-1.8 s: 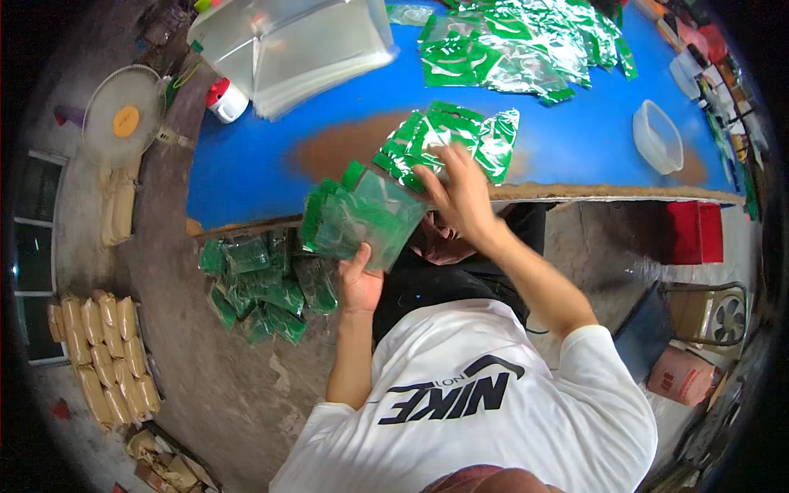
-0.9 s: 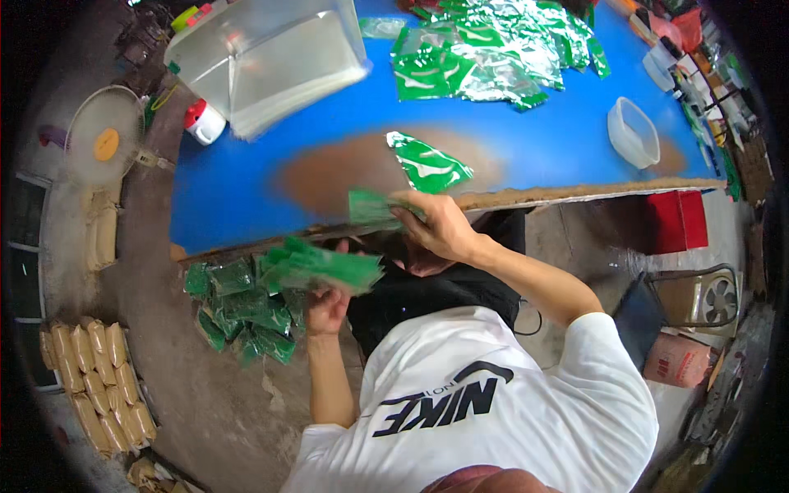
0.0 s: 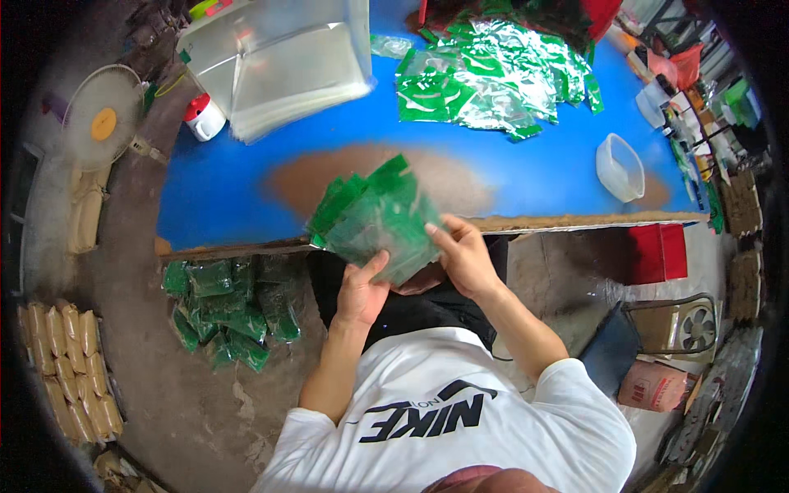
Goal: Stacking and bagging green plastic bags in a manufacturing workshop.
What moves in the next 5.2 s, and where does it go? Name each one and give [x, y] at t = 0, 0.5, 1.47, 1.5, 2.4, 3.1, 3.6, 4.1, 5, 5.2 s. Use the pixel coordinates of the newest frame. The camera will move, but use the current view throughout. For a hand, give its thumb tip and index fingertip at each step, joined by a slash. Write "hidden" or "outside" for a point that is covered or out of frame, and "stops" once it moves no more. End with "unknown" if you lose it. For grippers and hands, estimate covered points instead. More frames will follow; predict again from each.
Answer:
stack of green plastic bags: [375, 222] [340, 256] [307, 278] [310, 275] [359, 245] [354, 262] [360, 256] [332, 259] [322, 266] [334, 244]
green plastic bag: [430, 97] [426, 118] [385, 223] [383, 216] hidden hidden hidden hidden hidden hidden
left hand: [382, 253]/[380, 231] [343, 283]/[333, 257] [323, 302]/[324, 264] [324, 304]/[328, 262] [362, 286]/[360, 259] [350, 288]/[348, 264] [372, 282]/[365, 258] [341, 290]/[329, 261] [329, 309]/[328, 277] [344, 272]/[340, 250]
right hand: [430, 221]/[417, 223] [422, 131]/[441, 99] [406, 240]/[405, 206] [407, 243]/[405, 218] [429, 155]/[446, 124] [458, 220]/[454, 199] [403, 167]/[391, 145] [394, 180]/[409, 135] [373, 220]/[369, 188] [379, 212]/[369, 196]

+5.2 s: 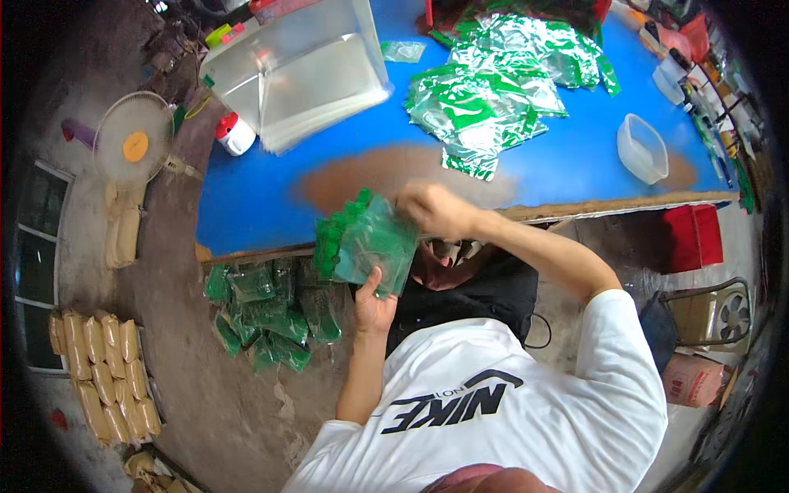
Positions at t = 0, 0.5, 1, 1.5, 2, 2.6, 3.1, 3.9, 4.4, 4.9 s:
stack of green plastic bags: [365, 243] [357, 258] [368, 257] [373, 267] [367, 252] [363, 245] [361, 247] [327, 241] [379, 175] [399, 160]
left hand: [375, 268]/[372, 249] [366, 302]/[361, 274] [370, 295]/[370, 272] [376, 304]/[373, 280] [370, 290]/[367, 265] [365, 285]/[362, 261] [365, 284]/[363, 258] [348, 276]/[338, 246] [395, 217]/[368, 166] [416, 193]/[398, 164]
right hand: [404, 210]/[395, 195] [425, 229]/[428, 212] [442, 203]/[446, 171] [426, 213]/[425, 188] [419, 178]/[423, 149] [404, 201]/[396, 188] [409, 147]/[409, 134] [362, 261]/[360, 185] [396, 214]/[404, 153] [406, 173]/[407, 155]

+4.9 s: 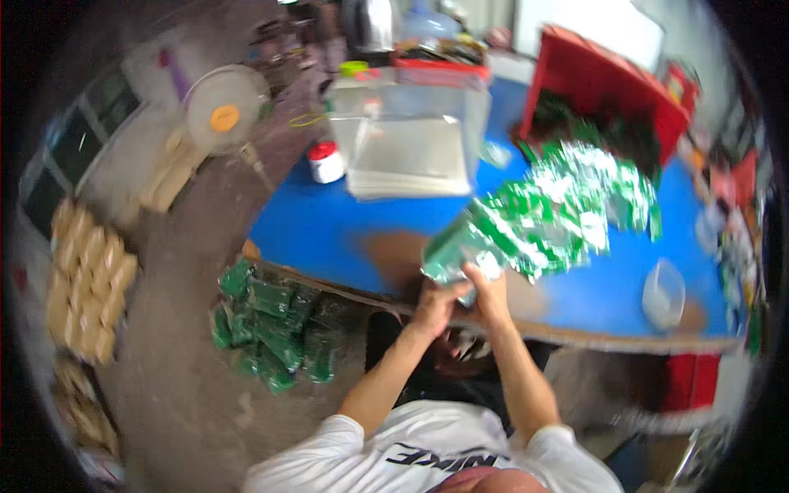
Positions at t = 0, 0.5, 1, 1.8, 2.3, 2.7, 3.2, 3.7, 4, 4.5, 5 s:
stack of green plastic bags: [462, 253] [493, 250] [498, 265] [471, 296] [513, 286] [504, 292] [496, 292] [491, 291] [472, 297] [485, 283] [468, 310]
large clear plastic bag: hidden hidden hidden hidden [408, 161] [417, 162] [413, 167] [413, 224] [440, 250] [507, 297] [485, 319]
left hand: [466, 286]/[458, 255] [476, 284]/[455, 228] [480, 288]/[467, 244] [437, 255]/[439, 249] [431, 181]/[423, 179] [408, 167]/[400, 171] [394, 143]/[386, 147] [432, 204]/[422, 206] [458, 241]/[450, 247] [513, 377]/[508, 367] [548, 277]/[562, 274]
right hand: [465, 267]/[469, 251] [521, 262]/[521, 249] [510, 268]/[519, 251] [455, 279]/[492, 255] [541, 275]/[521, 268] [531, 282]/[513, 279] [528, 285]/[502, 278] [504, 285]/[492, 277] [483, 270]/[467, 277] [490, 265]/[482, 263] [470, 287]/[477, 264]

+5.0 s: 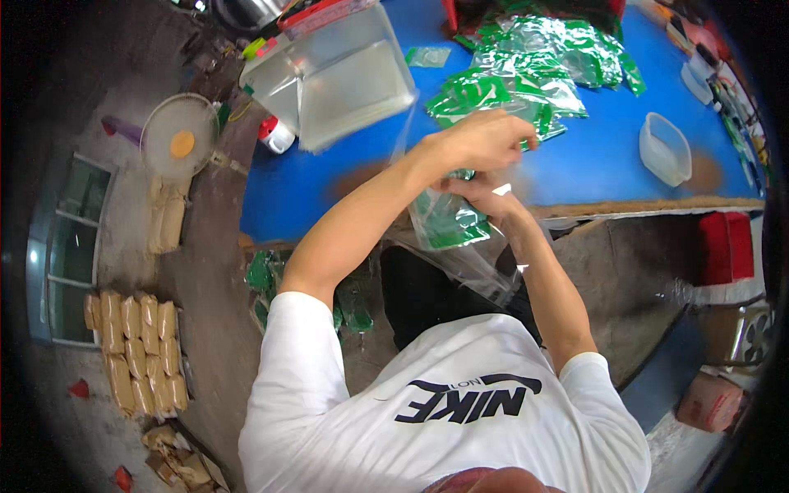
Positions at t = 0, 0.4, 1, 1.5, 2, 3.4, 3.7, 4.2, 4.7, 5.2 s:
stack of green plastic bags: [448, 212] [457, 214] [445, 217] [431, 189] [421, 182] [416, 187] [418, 191] [419, 193] [419, 193] [410, 195]
large clear plastic bag: [462, 216] [475, 224] [466, 220] [453, 205] [453, 202] [418, 217] [424, 227] stops
left hand: [513, 154]/[531, 147] [361, 192]/[344, 178] [384, 201]/[418, 197] [395, 198]/[400, 191] [376, 197]/[392, 190] [400, 184]/[405, 159] [372, 173]/[374, 165] [407, 177]/[408, 158] [320, 225]/[316, 206] [377, 263]/[375, 251]
right hand: [437, 188]/[444, 164] [452, 193]/[453, 196] [456, 159]/[433, 187] [482, 159]/[437, 173] [447, 168]/[418, 173] [443, 220]/[435, 213] [446, 258]/[438, 242] [450, 343]/[429, 330] [547, 234]/[545, 216] [503, 229]/[493, 222]

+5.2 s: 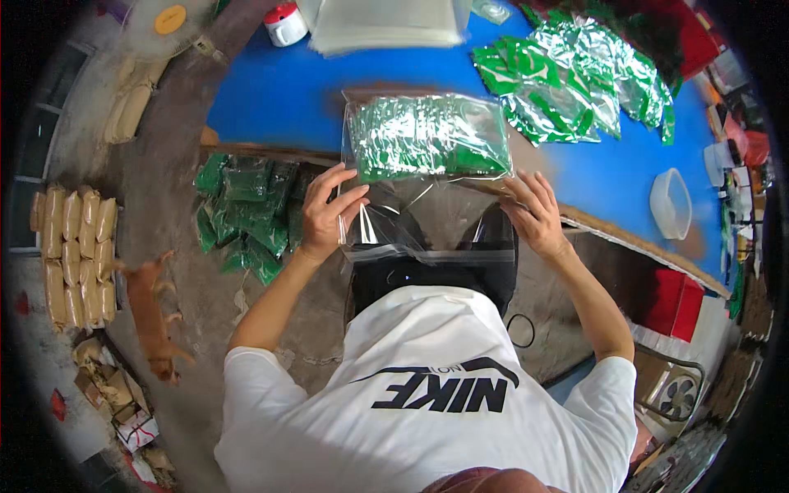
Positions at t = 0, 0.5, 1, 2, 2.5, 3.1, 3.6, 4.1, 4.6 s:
stack of green plastic bags: [428, 137] [420, 104] [396, 78] [371, 111] [310, 92] stops
large clear plastic bag: [428, 173] [419, 77] [404, 76] [376, 154] [306, 129] stops
stack of green plastic bags: hidden hidden hidden hidden hidden [506, 105] [441, 194] [432, 177] [491, 261]
left hand: [360, 201]/[364, 187] [312, 45]/[324, 44] [301, 100]/[306, 64] [390, 122]/[395, 90] [403, 144]/[403, 135] [435, 176]/[441, 169] [448, 211]/[449, 192] [443, 191]/[441, 182] [463, 246]/[476, 237]
right hand: [508, 205]/[504, 196] [527, 21]/[519, 26] [524, 83]/[515, 84] [514, 100]/[537, 74] [511, 88]/[525, 69] [541, 105]/[529, 109] [495, 159]/[503, 128] [497, 182]/[501, 151] [517, 219]/[510, 201]

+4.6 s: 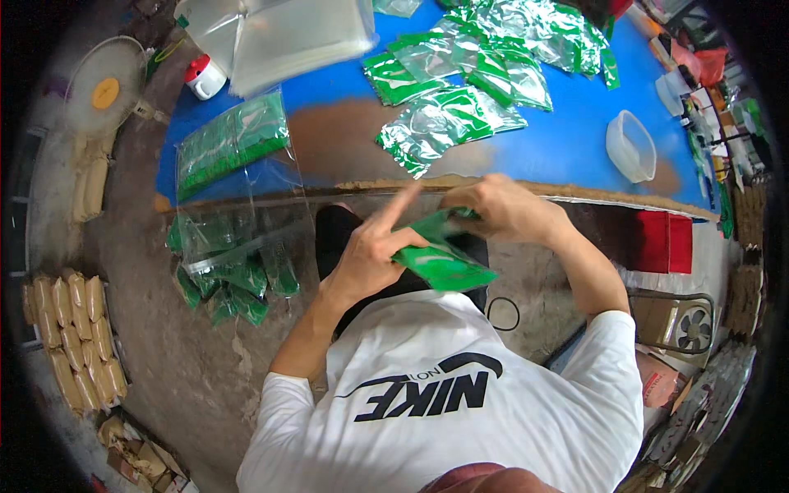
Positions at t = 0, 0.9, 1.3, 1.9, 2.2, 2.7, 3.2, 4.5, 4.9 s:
stack of green plastic bags: [444, 261] [360, 207] [374, 212] [371, 190] [367, 195] [379, 206] [357, 205] [354, 202] [341, 197]
left hand: [413, 253]/[422, 241] [367, 229]/[366, 213] [383, 239]/[379, 217] [370, 216]/[364, 192] [357, 216]/[354, 195] [377, 233]/[372, 203] [364, 234]/[355, 208] [356, 224]/[353, 203] [345, 221]/[342, 196]
right hand: [461, 212]/[450, 196] [438, 200]/[426, 172] [515, 85]/[496, 88] [441, 131]/[456, 115] [479, 107]/[476, 98] [430, 188]/[419, 145] [430, 169]/[441, 123] [407, 208]/[395, 174] [385, 136]/[395, 124]

